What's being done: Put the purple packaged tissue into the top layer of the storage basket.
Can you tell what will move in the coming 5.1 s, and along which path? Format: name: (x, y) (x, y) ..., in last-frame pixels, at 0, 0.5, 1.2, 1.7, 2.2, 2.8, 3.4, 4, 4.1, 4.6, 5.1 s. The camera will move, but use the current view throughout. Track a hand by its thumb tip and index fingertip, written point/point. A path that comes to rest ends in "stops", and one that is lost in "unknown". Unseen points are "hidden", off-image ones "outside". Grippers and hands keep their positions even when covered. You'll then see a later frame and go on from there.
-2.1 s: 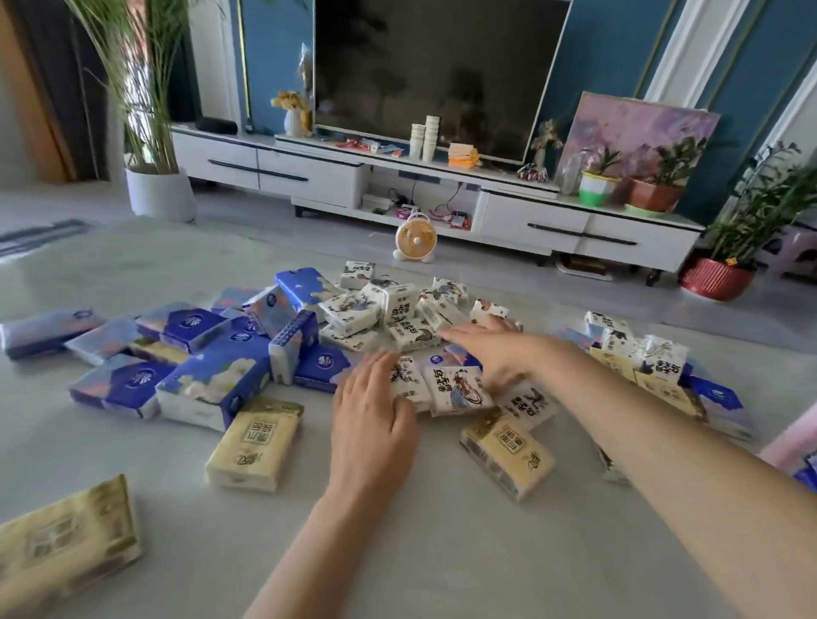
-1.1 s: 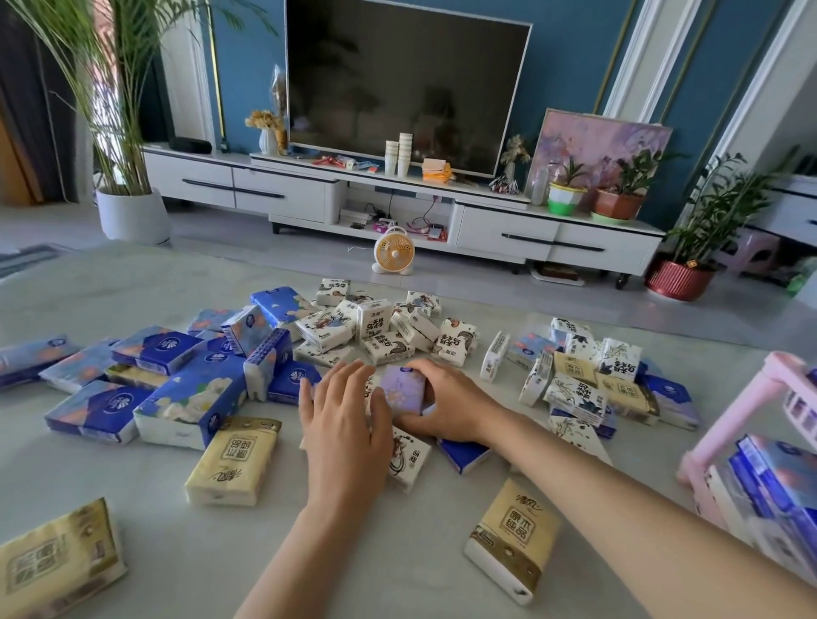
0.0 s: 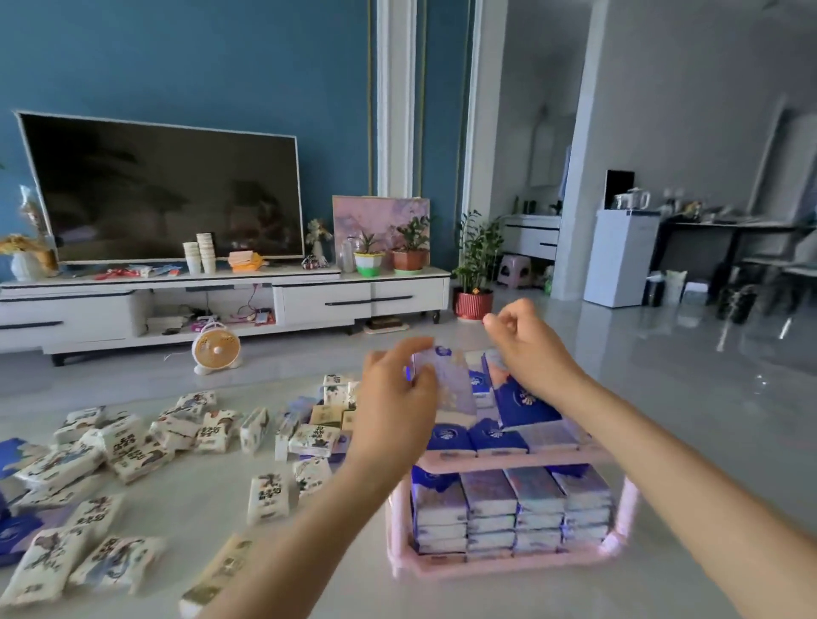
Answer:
purple floral tissue pack: (443, 380) (464, 424) (456, 422) (444, 419) stops
blue and purple tissue pack: (517, 393) (507, 427) (500, 421) stops
light blue floral tissue pack: outside outside outside outside outside outside outside outside (34, 521) (415, 402) (539, 403)
blue and purple tissue pack: (7, 537) (7, 537) (7, 537) (7, 537) (7, 537) (7, 537) (4, 528) outside (84, 531) (545, 411) (561, 388)
left hand: (424, 355)/(437, 328) (479, 401)/(465, 375) (459, 425)/(466, 389) (295, 474)/(314, 445) (264, 574)/(249, 526) outside outside outside outside/(76, 486) (400, 388)/(414, 368) (528, 366)/(501, 353)
right hand: (482, 313)/(493, 322) (498, 376)/(486, 370) (505, 440)/(488, 410) (500, 464)/(485, 435) (291, 571)/(275, 550) (59, 560)/(42, 548) outside outside outside (525, 353)/(524, 346) (537, 358)/(558, 355)

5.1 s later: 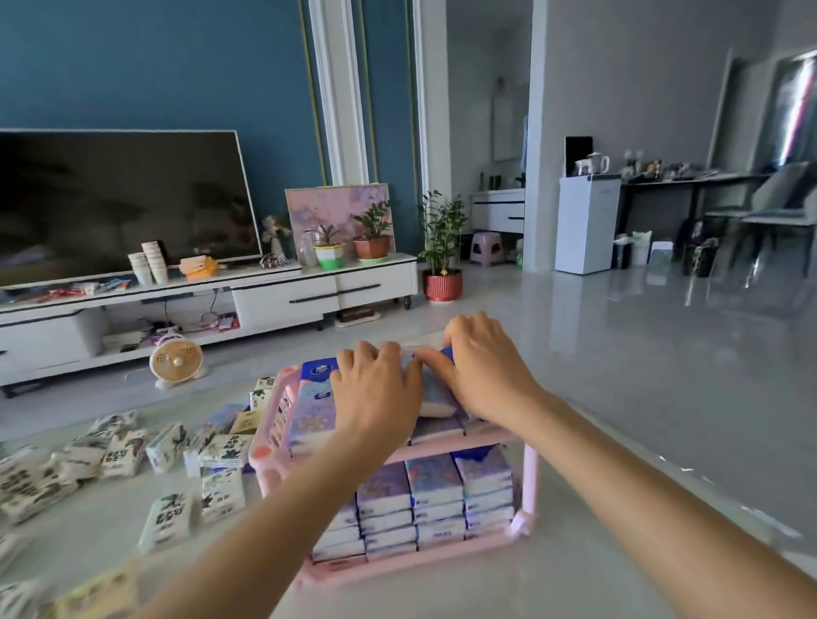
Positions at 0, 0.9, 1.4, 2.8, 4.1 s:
light blue floral tissue pack: (428, 389) (437, 401) (430, 406) stops
blue and purple tissue pack: (453, 370) (480, 394) (476, 395) stops
left hand: (412, 351)/(393, 340) (448, 403)/(427, 365) (356, 415)/(347, 359) outside/(129, 615) (58, 605)/(89, 563)
right hand: (419, 342)/(450, 335) (490, 405)/(461, 378) (463, 383)/(450, 354) outside (187, 473)/(182, 476)

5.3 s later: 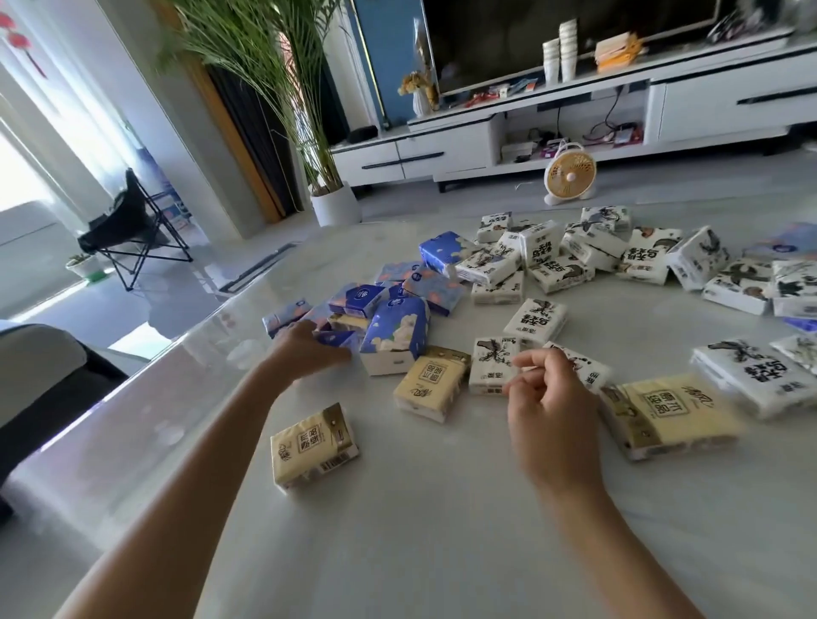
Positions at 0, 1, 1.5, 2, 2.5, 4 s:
blue and purple tissue pack: (332, 337) (397, 249) hidden hidden hidden hidden
blue and purple tissue pack: (357, 300) (379, 226) hidden hidden hidden hidden
left hand: (350, 346)/(327, 324) (426, 280)/(395, 174) unknown
right hand: (518, 376)/(507, 359) (533, 376)/(522, 391) unknown

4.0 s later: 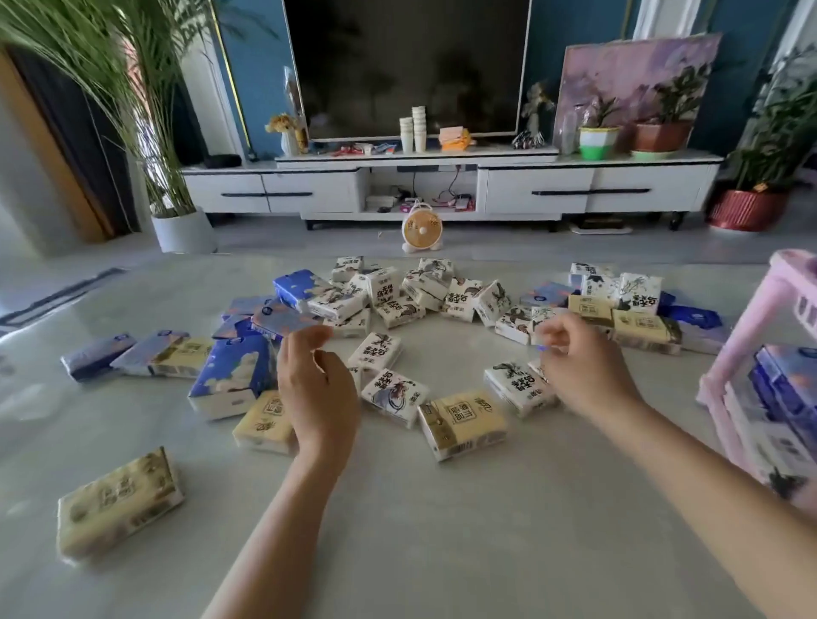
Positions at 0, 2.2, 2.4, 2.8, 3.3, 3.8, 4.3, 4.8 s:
light blue floral tissue pack: (549, 296) (757, 299) outside outside outside outside outside outside
left hand: (316, 359)/(326, 334) outside outside outside outside outside outside (754, 376)/(716, 372)

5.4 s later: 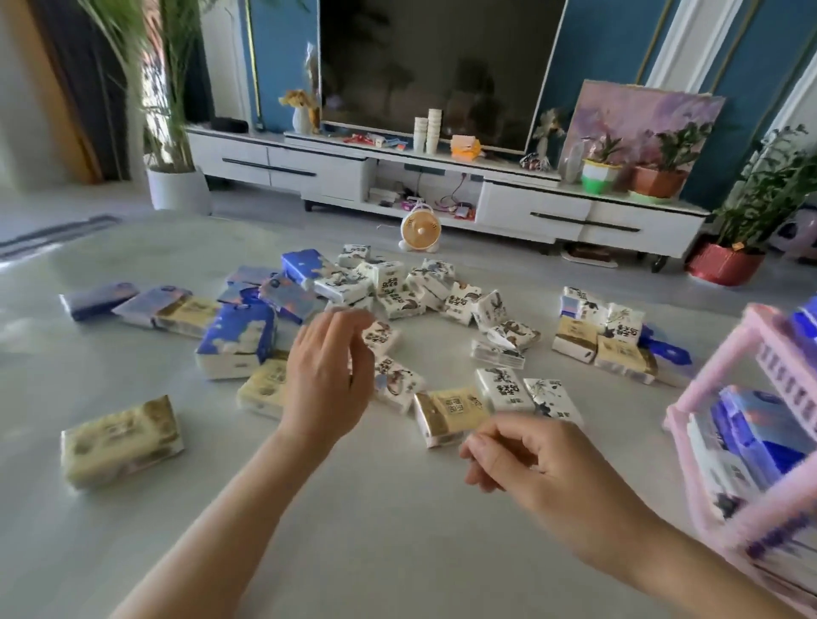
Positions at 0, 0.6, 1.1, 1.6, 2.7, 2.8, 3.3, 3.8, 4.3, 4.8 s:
light blue floral tissue pack: (291, 299) (281, 293) (260, 284) (541, 347) outside outside outside outside outside outside
blue and purple tissue pack: (245, 299) (245, 299) (268, 289) (644, 393) outside outside outside outside outside outside
large blue tissue pack: (236, 340) (241, 323) (221, 327) (228, 344) stops
left hand: (351, 331)/(367, 316) (227, 316)/(217, 305) (182, 312)/(179, 303) (611, 407)/(620, 345) outside outside outside outside outside outside
right hand: (463, 438)/(456, 467) (278, 305)/(273, 255) (244, 294)/(264, 266) (550, 415)/(573, 290) outside outside outside outside outside outside

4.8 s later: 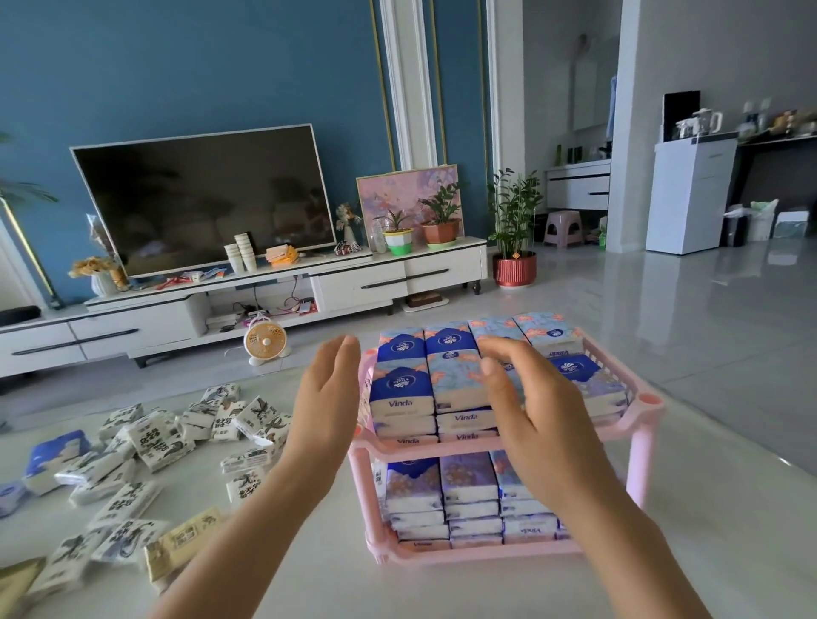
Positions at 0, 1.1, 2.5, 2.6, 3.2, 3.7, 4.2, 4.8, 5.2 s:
light blue floral tissue pack: outside outside outside outside (316, 333) (512, 341) (542, 377) (524, 376) (521, 379)
light blue floral tissue pack: outside outside outside outside (529, 347) (575, 365) (594, 365) (579, 366) (581, 367)
left hand: (352, 334)/(362, 329) outside outside outside (325, 338)/(318, 297) (556, 361)/(502, 371) (561, 393)/(513, 330) (525, 382)/(509, 330) (442, 353)/(421, 309)
right hand: (481, 352)/(467, 334) outside outside outside (495, 421)/(494, 309) (568, 377)/(535, 323) (590, 360)/(557, 324) (585, 376)/(558, 348) (575, 369)/(558, 322)

